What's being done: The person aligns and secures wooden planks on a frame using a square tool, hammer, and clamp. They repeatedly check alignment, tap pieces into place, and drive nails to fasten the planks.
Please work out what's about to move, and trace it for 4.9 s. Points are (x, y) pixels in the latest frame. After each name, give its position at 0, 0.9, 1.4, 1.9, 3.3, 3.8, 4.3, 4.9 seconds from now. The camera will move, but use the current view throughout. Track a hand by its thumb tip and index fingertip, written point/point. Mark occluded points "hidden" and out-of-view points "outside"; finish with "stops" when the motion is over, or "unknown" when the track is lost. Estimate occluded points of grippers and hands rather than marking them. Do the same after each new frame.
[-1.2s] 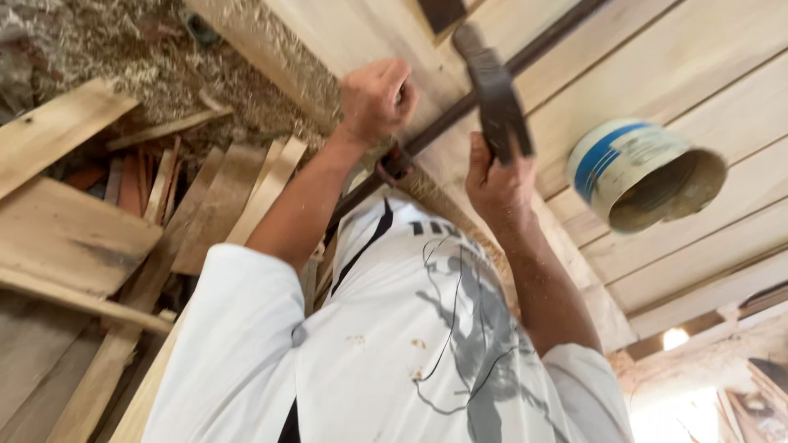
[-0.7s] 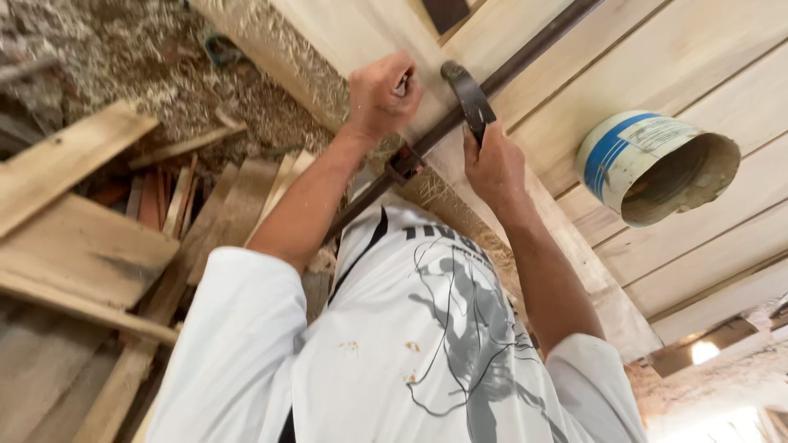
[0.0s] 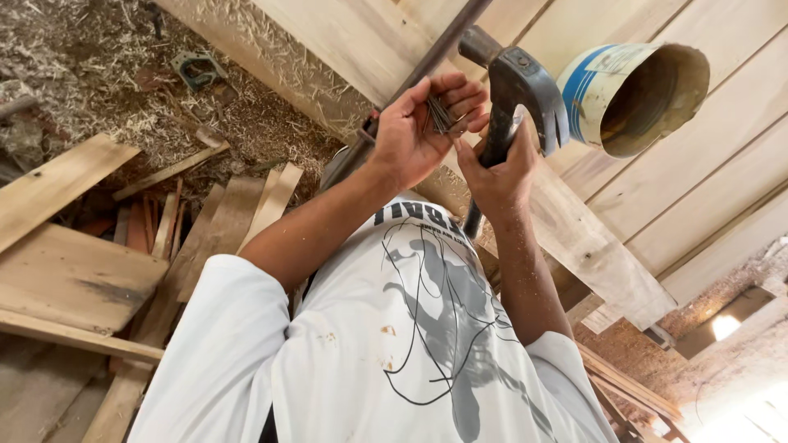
claw hammer: (507, 111) (493, 121) (442, 70) (482, 169) (466, 184) (466, 184) (451, 142) (474, 155)
bunch of nails: (440, 114) (370, 122) (333, 126) hidden hidden hidden hidden hidden
single nail: hidden hidden hidden (435, 108) (457, 87) (454, 93) (441, 77) (449, 91)
left hand: (421, 78)/(459, 77) (437, 127)/(438, 132) (330, 95)/(333, 95) (419, 100)/(419, 98) (444, 89)/(447, 82) (441, 93)/(443, 88) (431, 87)/(436, 84) (434, 86)/(439, 80)
right hand: (459, 143)/(482, 126) (464, 139)/(474, 139) (432, 85)/(445, 87) (472, 189)/(478, 187) (458, 199)/(460, 196) (457, 196)/(465, 187) (445, 163)/(455, 149) (460, 172)/(466, 163)

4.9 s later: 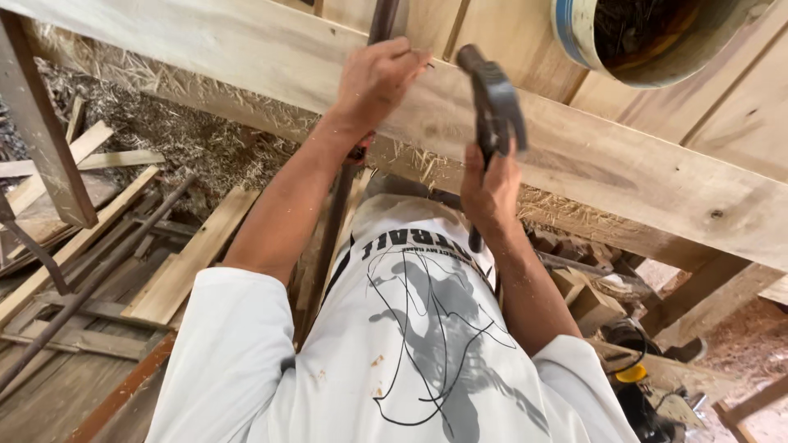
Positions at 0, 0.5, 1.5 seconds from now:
claw hammer: (491, 123) (479, 107) (514, 176)
left hand: (421, 62)/(422, 54) (398, 54)/(398, 49) (403, 55)/(402, 48)
right hand: (478, 149)/(486, 135) (464, 135)/(481, 112) (481, 182)/(477, 174)

